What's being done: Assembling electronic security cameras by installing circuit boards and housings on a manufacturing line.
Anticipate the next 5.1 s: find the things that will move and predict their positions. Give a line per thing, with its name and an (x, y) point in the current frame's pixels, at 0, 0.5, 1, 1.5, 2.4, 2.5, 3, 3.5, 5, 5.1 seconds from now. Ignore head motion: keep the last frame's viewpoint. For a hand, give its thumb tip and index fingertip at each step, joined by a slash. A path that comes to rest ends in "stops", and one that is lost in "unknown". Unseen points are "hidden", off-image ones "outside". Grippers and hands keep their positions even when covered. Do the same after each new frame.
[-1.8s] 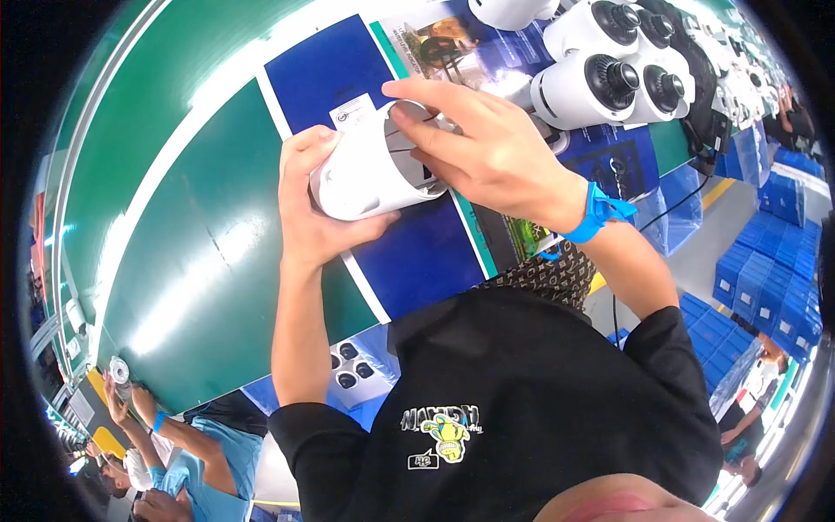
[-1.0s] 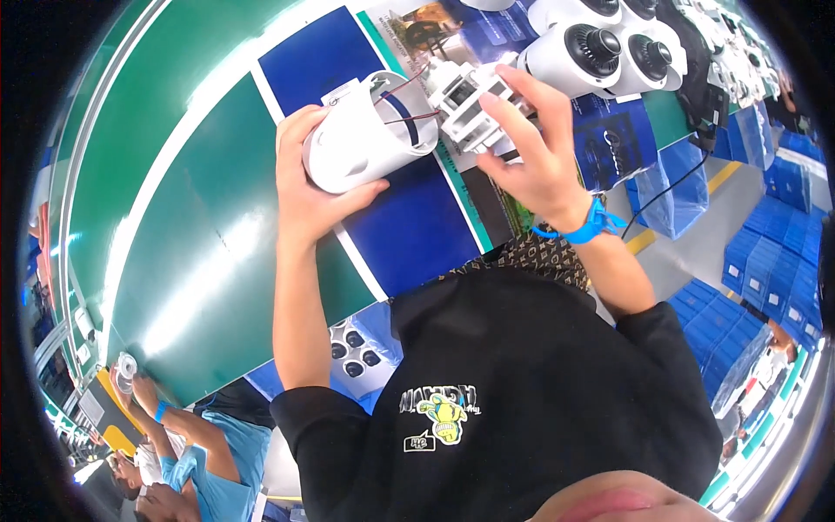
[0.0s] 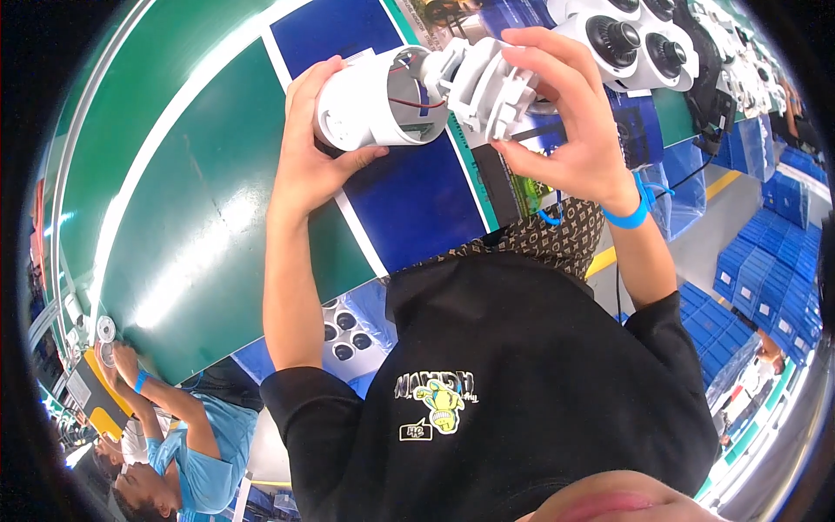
white cylindrical camera housing: (381, 99) (367, 109) (348, 125) (425, 110) (400, 145) (406, 143) (408, 153) (412, 150) (411, 139) (409, 139)
white plastic motor base assembly: (485, 89) (451, 92) (417, 92) (364, 97) (379, 187) (393, 189) (405, 193) (424, 197) (349, 131) (349, 127)
left hand: (383, 152)/(346, 62) (387, 125)/(323, 76) (403, 145)/(329, 76) (362, 180)/(270, 48) (447, 215)/(325, 123) (459, 229)/(329, 120) (440, 210)/(392, 93) (458, 230)/(431, 122) (441, 167)/(404, 15) (419, 185)/(377, 44)
right hand: (506, 137)/(507, 44) (455, 118)/(468, 66) (451, 188)/(453, 28) (398, 182)/(397, 49) (384, 173)/(419, 92) (386, 170)/(428, 86) (397, 176)/(436, 99) (400, 167)/(441, 102) (377, 185)/(397, 79) (365, 192)/(385, 84)

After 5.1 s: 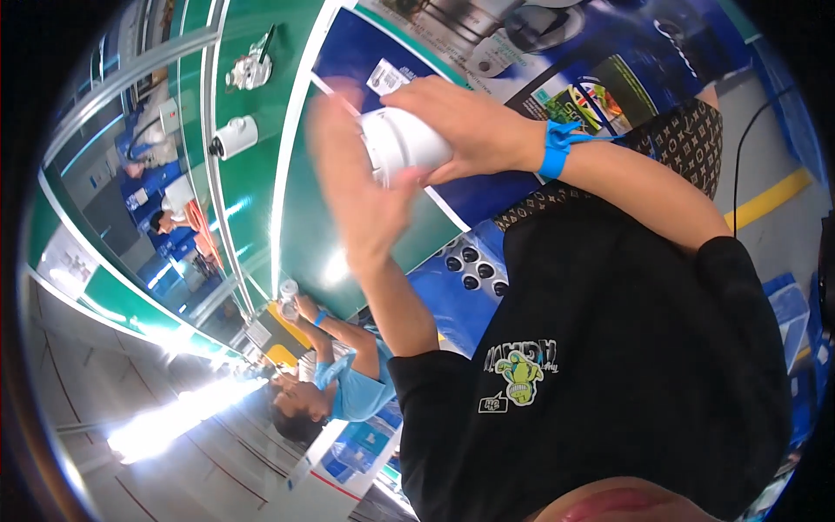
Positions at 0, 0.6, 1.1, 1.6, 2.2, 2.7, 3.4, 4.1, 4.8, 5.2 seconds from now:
white cylindrical camera housing: (412, 140) (339, 70) (282, 26) (255, 127) stops
white plastic motor base assembly: (372, 146) (293, 77) hidden hidden hidden hidden hidden hidden hidden hidden
white cylindrical camera housing: hidden hidden hidden hidden outside (344, 88) (362, 68) (373, 48) (413, 38) (441, 24)
left hand: (442, 167)/(348, 91) (313, 57)/(284, 58) (241, 27)/(264, 27) outside unknown
right hand: (425, 173)/(386, 100) (429, 149)/(396, 71) (435, 144)/(420, 124) (439, 136)/(429, 126) (434, 147)/(437, 139) (436, 120)/(435, 115) (487, 49)/(485, 73) (494, 15)/(516, 37) (710, 150)/(693, 143) unknown

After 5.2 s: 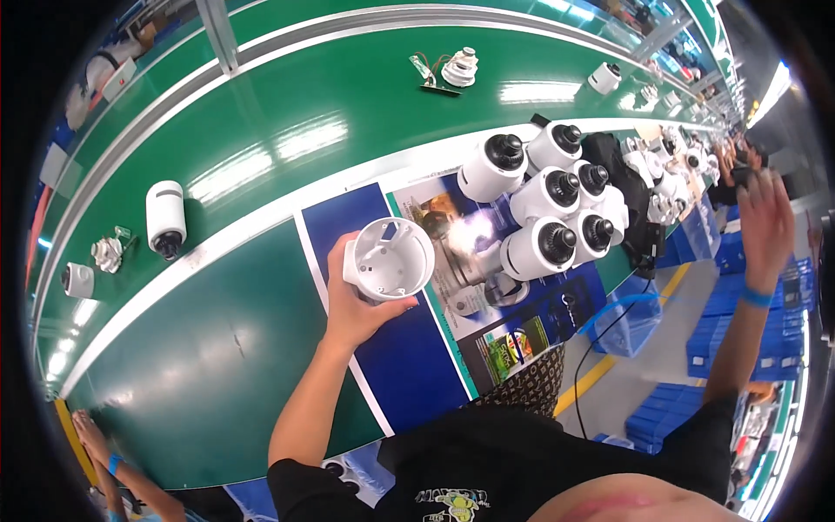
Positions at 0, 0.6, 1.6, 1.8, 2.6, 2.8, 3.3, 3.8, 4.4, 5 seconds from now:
white cylindrical camera housing: (390, 258) (425, 274) (340, 228) (350, 225) (391, 224) (396, 225) (402, 225) (416, 226) (442, 249) (442, 246)
white plastic motor base assembly: (459, 68) (446, 71) (474, 291) (513, 273) stops
narrow green circuit board: (421, 68) (421, 68) (433, 296) (438, 307) (453, 272) (456, 264) (464, 243) (516, 255) (485, 291) (482, 286)
narrow green circuit board: (440, 90) (440, 90) (449, 352) (466, 348) (466, 348) (462, 334) (449, 297) hidden hidden hidden
left hand: (413, 303)/(354, 237) (425, 308)/(379, 234) (355, 258)/(320, 215) (376, 257)/(330, 218) (426, 263)/(354, 215) (430, 263)/(361, 213) (434, 263)/(370, 210) (440, 266)/(385, 209) (454, 281)/(427, 217) (458, 278)/(425, 210)
right hand: (785, 206)/(773, 172) (447, 82)/(463, 40) (485, 313)/(460, 264) (488, 301)/(468, 257) (464, 317)/(453, 302) (460, 304)/(451, 293) (486, 264)/(478, 253) (547, 266)/(541, 247) (527, 296)/(518, 285) (511, 309)/(503, 291)

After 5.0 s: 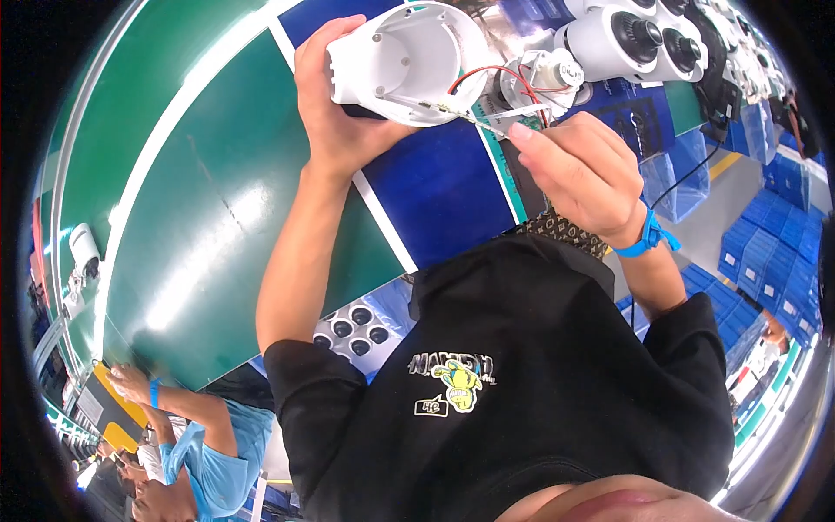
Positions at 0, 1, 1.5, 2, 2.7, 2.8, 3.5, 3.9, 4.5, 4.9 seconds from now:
white cylindrical camera housing: (408, 65) (433, 53) (444, 63) (446, 64) (427, 74) (426, 73) (434, 71) (449, 63) (421, 48) (422, 47)
narrow green circuit board: (476, 120) (491, 105) (495, 111) (491, 116) (446, 110) (444, 110) (451, 103) (455, 98) (444, 89) (452, 85)
narrow green circuit board: hidden hidden hidden (550, 119) (550, 119) (550, 119) (550, 119) (510, 134) (528, 18) outside
left hand: (439, 108)/(348, 24) (446, 87)/(359, 8) (466, 98)/(371, 20) (459, 117)/(341, 33) (449, 108)/(345, 40) (446, 108)/(341, 44) (460, 101)/(363, 33) (445, 99)/(371, 24) (432, 86)/(371, 13) (437, 83)/(373, 6)
right hand: (530, 155)/(510, 132) (561, 147)/(529, 114) (584, 155)/(544, 110) (572, 173)/(533, 125) (473, 122)/(476, 105) (470, 119)/(475, 103) (490, 87)/(492, 68) (506, 166)/(517, 127) (546, 33)/(542, 6) outside

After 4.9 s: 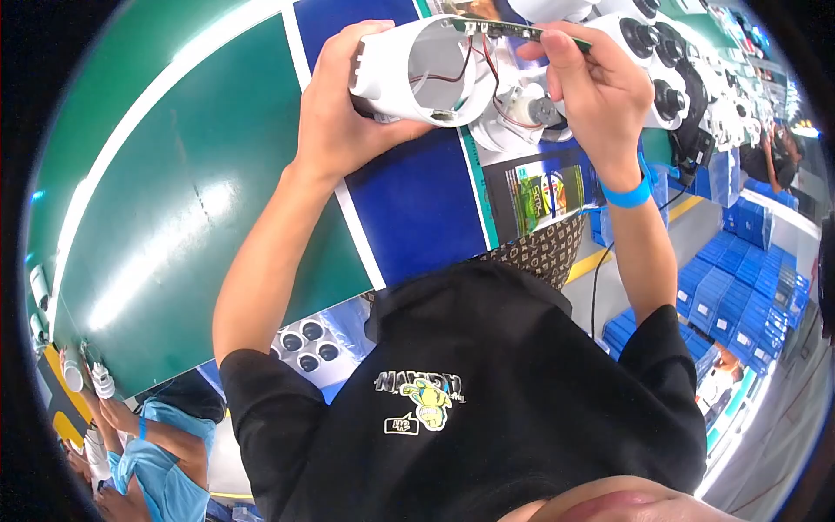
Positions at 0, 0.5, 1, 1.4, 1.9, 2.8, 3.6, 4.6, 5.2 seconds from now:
white cylindrical camera housing: (421, 73) (424, 75) (427, 76) (430, 80) (424, 81) (428, 95) (408, 73) (372, 103) (421, 129)
white plastic motor base assembly: (515, 115) (515, 115) (515, 115) (515, 115) (515, 115) (515, 115) (538, 99) (465, 80) (423, 90)
narrow green circuit board: (517, 31) (518, 32) (481, 33) (492, 38) (469, 39) hidden (435, 45) hidden hidden
left hand: (426, 112)/(387, 23) (423, 111)/(388, 24) (420, 109)/(390, 25) (428, 116)/(406, 27) (426, 116)/(406, 30) (427, 132)/(418, 43) (426, 136)/(371, 17) (419, 154)/(359, 30) (467, 189)/outside
right hand: (549, 37)/(538, 29) (536, 38)/(529, 27) (506, 44)/(489, 21) (517, 57)/(473, 26) (486, 46)/(477, 32) (492, 67)/(474, 31) (569, 83)/(526, 72) (496, 134)/(507, 7) (409, 158)/(430, 53)

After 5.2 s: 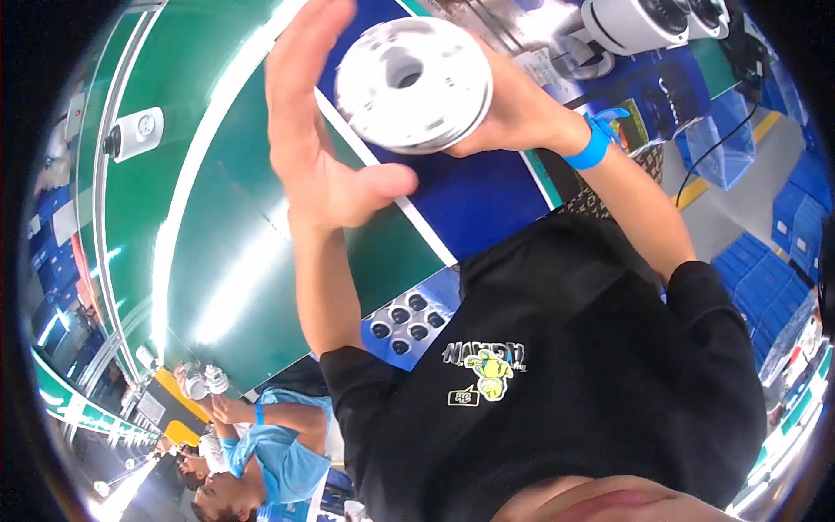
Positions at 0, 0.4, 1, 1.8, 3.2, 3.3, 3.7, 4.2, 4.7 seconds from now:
white cylindrical camera housing: (431, 117) (427, 110) (399, 124) (407, 91) (409, 105) (399, 94) (415, 74) (387, 48) outside
white plastic motor base assembly: (412, 82) (377, 113) (375, 129) (383, 104) (403, 80) (349, 65) (367, 39) (362, 4) outside
left hand: (429, 192)/(313, 2) (425, 141)/(384, 49) (408, 141)/(383, 63) (432, 120)/(372, 16) (468, 101)/outside (417, 80)/outside (431, 101)/(356, 20) (437, 140)/outside outside
right hand: (433, 146)/(401, 46) (418, 150)/(383, 60) (410, 148)/(381, 64) (417, 126)/(415, 40) (402, 147)/(384, 55) (398, 143)/(386, 51) (417, 115)/(383, 70) (413, 45)/(373, 54) (385, 105)/(361, 74)

